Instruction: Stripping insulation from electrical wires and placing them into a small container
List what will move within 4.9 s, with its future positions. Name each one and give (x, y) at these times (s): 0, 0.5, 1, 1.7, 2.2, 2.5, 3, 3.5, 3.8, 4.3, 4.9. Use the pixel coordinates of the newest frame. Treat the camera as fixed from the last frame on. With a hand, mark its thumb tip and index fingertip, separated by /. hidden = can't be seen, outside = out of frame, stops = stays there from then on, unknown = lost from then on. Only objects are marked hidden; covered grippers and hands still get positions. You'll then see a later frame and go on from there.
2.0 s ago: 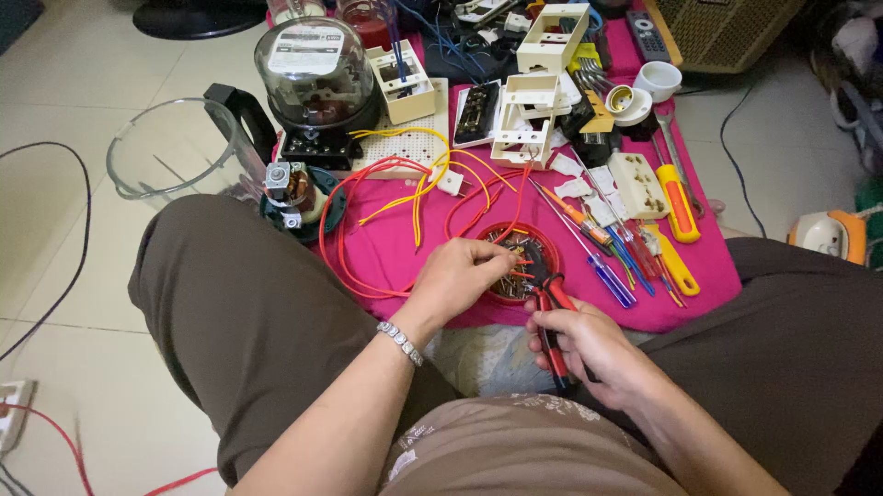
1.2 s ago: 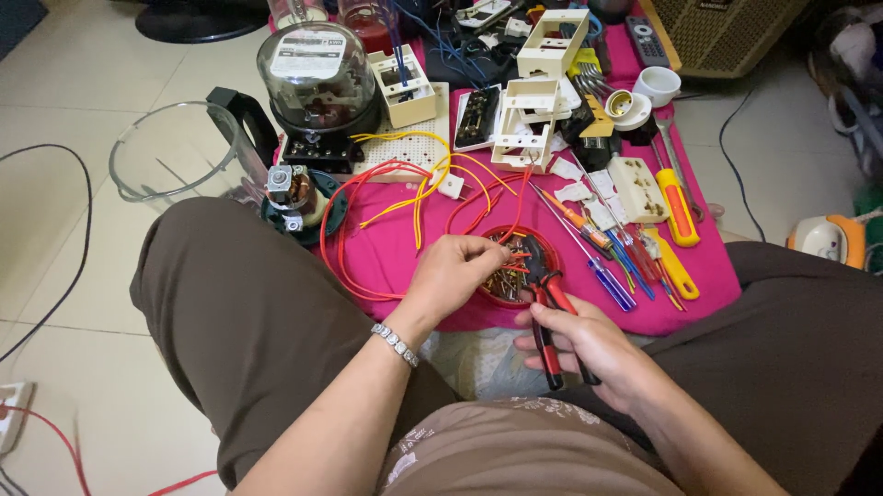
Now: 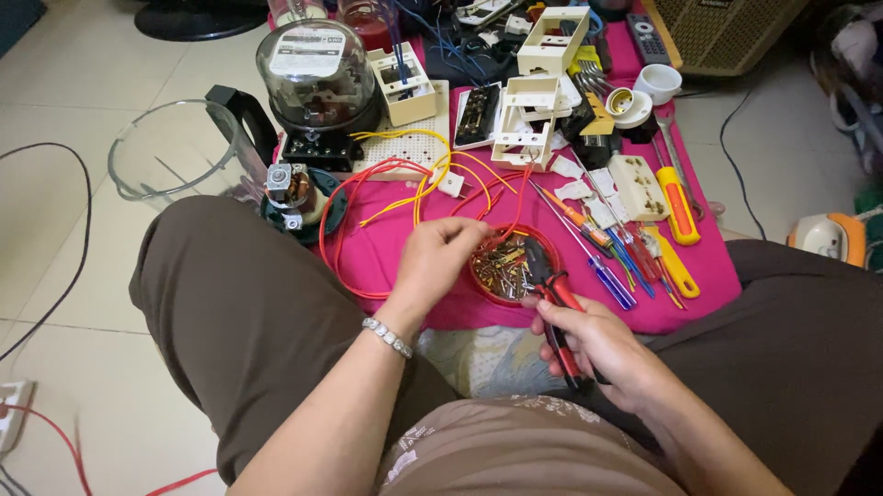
red and black pliers: (550, 292) (544, 287) (538, 274) (530, 269) stops
left hand: (479, 231)/(485, 233) (486, 232)/(490, 225) (492, 227)/(490, 220) (494, 226)/(490, 221) (496, 228)/(492, 221) (502, 231)/(498, 226) (505, 236)/(500, 233) (505, 237)/(502, 233) (506, 237)/(497, 222) (509, 246)/(504, 230) (502, 248)/(501, 239)
right hand: (546, 302)/(524, 308) (543, 299)/(518, 304) (524, 304)/(531, 286) (507, 299)/(516, 283) (506, 295)/(517, 285) (504, 294)/(518, 277) (502, 292)/(517, 276) (502, 293)/(519, 273) (502, 290)/(520, 273) (510, 293)/(518, 288) (513, 298)/(524, 283)

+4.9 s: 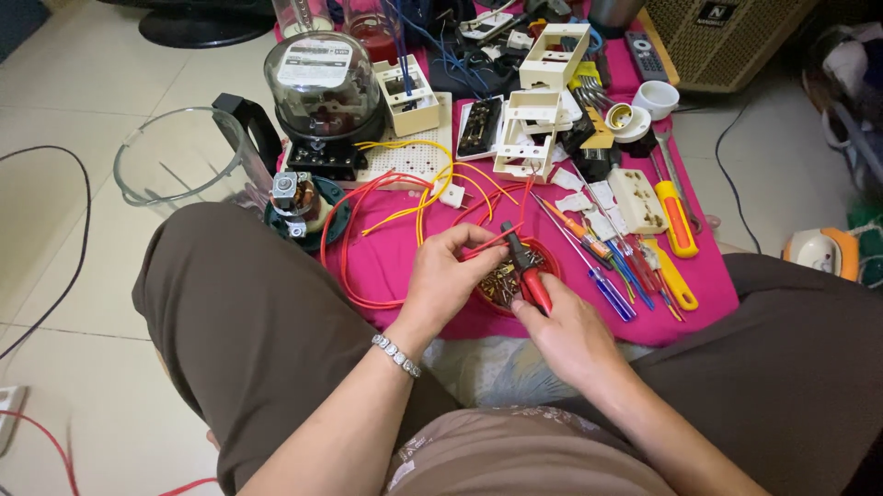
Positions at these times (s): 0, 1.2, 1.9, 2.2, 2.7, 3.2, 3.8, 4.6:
right hand: (513, 311)/(523, 295) (509, 309)/(519, 319) (507, 308)/(518, 306) (516, 304)/(522, 307) (510, 305)/(521, 309) (511, 304)/(515, 294) (524, 289)/(505, 291) (519, 294)/(514, 286)

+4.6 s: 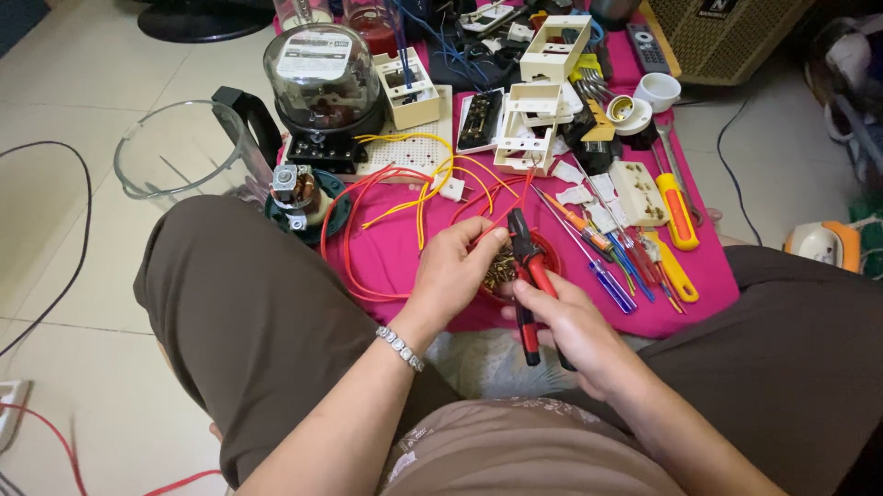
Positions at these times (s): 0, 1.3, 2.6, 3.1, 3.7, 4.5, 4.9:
red and black pliers: (528, 265) (532, 272) (537, 262) (564, 275) (583, 277) (566, 273) (534, 290)
left hand: (506, 237)/(507, 251) (474, 222)/(481, 234) (501, 262)/(486, 251) (484, 258)/(481, 251) (514, 281)/(506, 269) (477, 212)/(482, 215) (444, 219)/(441, 188)
right hand: (521, 284)/(516, 276) (531, 290)/(509, 289) (530, 281)/(515, 280) (553, 285)/(543, 289) (573, 292)/(566, 291) (564, 282)/(542, 293) (534, 307)/(518, 322)

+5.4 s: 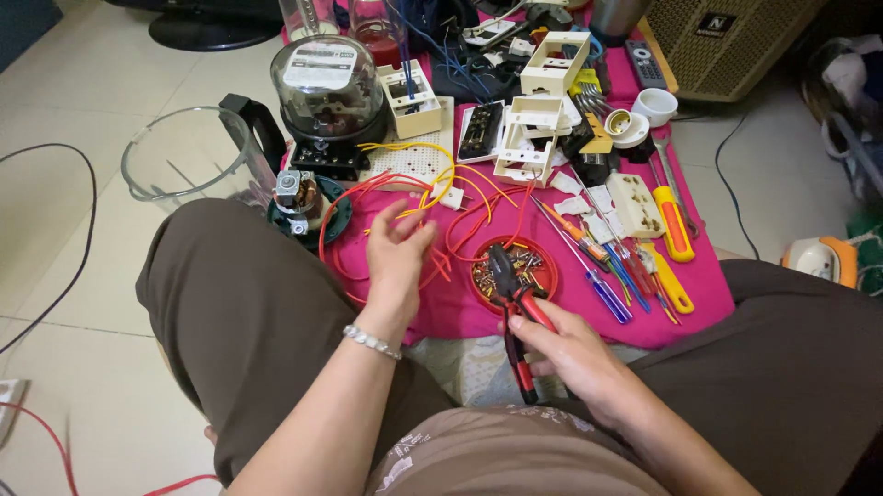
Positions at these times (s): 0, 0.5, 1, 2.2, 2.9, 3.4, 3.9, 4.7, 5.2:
red and black pliers: (517, 302) (500, 315) (502, 314) (510, 295) (499, 295) (488, 300) (482, 292) (497, 294) (505, 293)
left hand: (429, 231)/(405, 203) (439, 227)/(422, 191) (447, 221)/(419, 190) (460, 230)/(463, 236) (454, 226)/(457, 233) (442, 221)/(455, 220) (433, 216)/(449, 215) (459, 227)/(460, 217) (468, 235)/(467, 222)
right hand: (518, 324)/(503, 323) (500, 342)/(503, 353) (495, 344)/(490, 329) (526, 336)/(526, 285) (504, 336)/(497, 334) (495, 329)/(464, 318) (503, 330)/(506, 291) (500, 329)/(485, 320) (509, 323)/(484, 312)

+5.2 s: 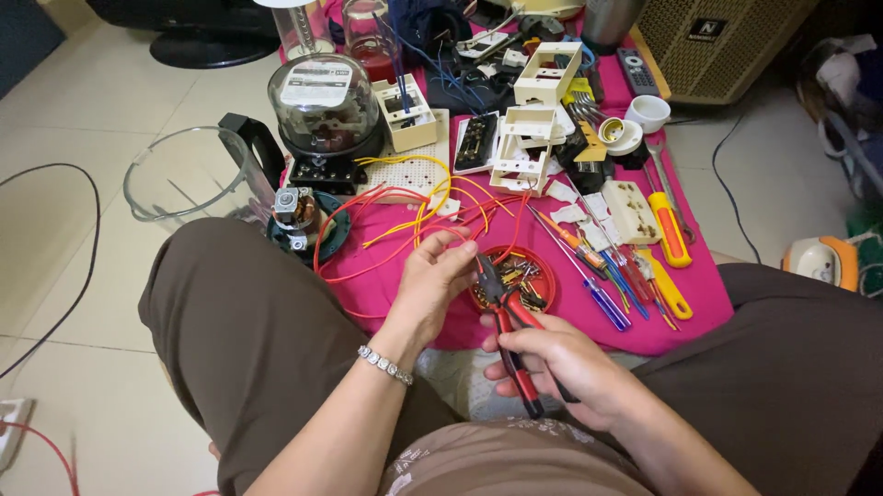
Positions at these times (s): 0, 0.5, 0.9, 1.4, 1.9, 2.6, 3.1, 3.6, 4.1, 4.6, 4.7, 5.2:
red and black pliers: (506, 304) (508, 303) (523, 303) (563, 310) (547, 291) (525, 296) (520, 300) (522, 298) (522, 301) (542, 268) (539, 255) (519, 255)
long looped red wire: (335, 277) (330, 272) (337, 280) (337, 290) (337, 297) stops
left hand: (468, 247)/(467, 234) (467, 242)/(471, 224) (481, 253)/(469, 257) (501, 275)/(502, 267) (469, 251)/(467, 244) (464, 246)/(467, 240) (466, 249)/(470, 241) (465, 252)/(469, 240) (467, 255)/(475, 244) (476, 255)/(480, 249) (480, 261)/(484, 255) (480, 260)/(483, 257)
right hand: (511, 335)/(486, 324) (535, 312)/(479, 307) (525, 326)/(505, 321) (569, 344)/(568, 353) (551, 312)/(534, 315) (528, 322)/(515, 329) (528, 343)/(513, 334) (524, 338)/(509, 330) (522, 336)/(504, 331) (524, 304)/(524, 279) (525, 290)/(524, 261) (504, 293)/(509, 264)

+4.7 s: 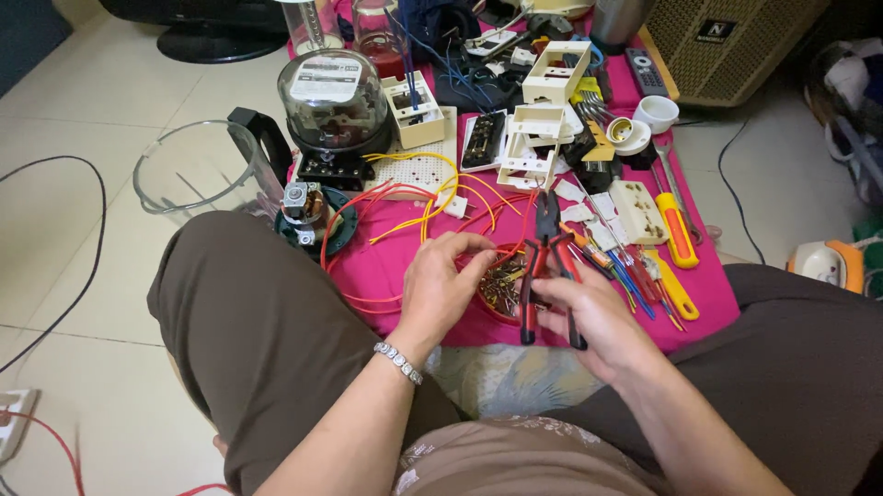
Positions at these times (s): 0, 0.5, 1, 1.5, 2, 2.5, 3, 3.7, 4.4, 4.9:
red and black pliers: (548, 252) (527, 251) (532, 249) (519, 272) (513, 282) (515, 285) (517, 284) (523, 274) (511, 278) (513, 279)
left hand: (489, 257)/(492, 251) (488, 256)/(491, 254) (492, 261)/(493, 259) (464, 240)/(472, 229) (466, 242)/(474, 228) (467, 243)/(475, 229) (473, 247)/(479, 236) (474, 244)/(474, 239) (489, 258)/(490, 252) (491, 261)/(491, 256)
right hand: (533, 286)/(532, 258) (512, 289)/(516, 261) (516, 284)/(518, 257) (512, 295)/(512, 282) (504, 303)/(493, 293) (503, 307)/(512, 291) (508, 311)/(518, 293) (514, 303)/(522, 291) (504, 304)/(509, 293) (501, 308)/(503, 309)

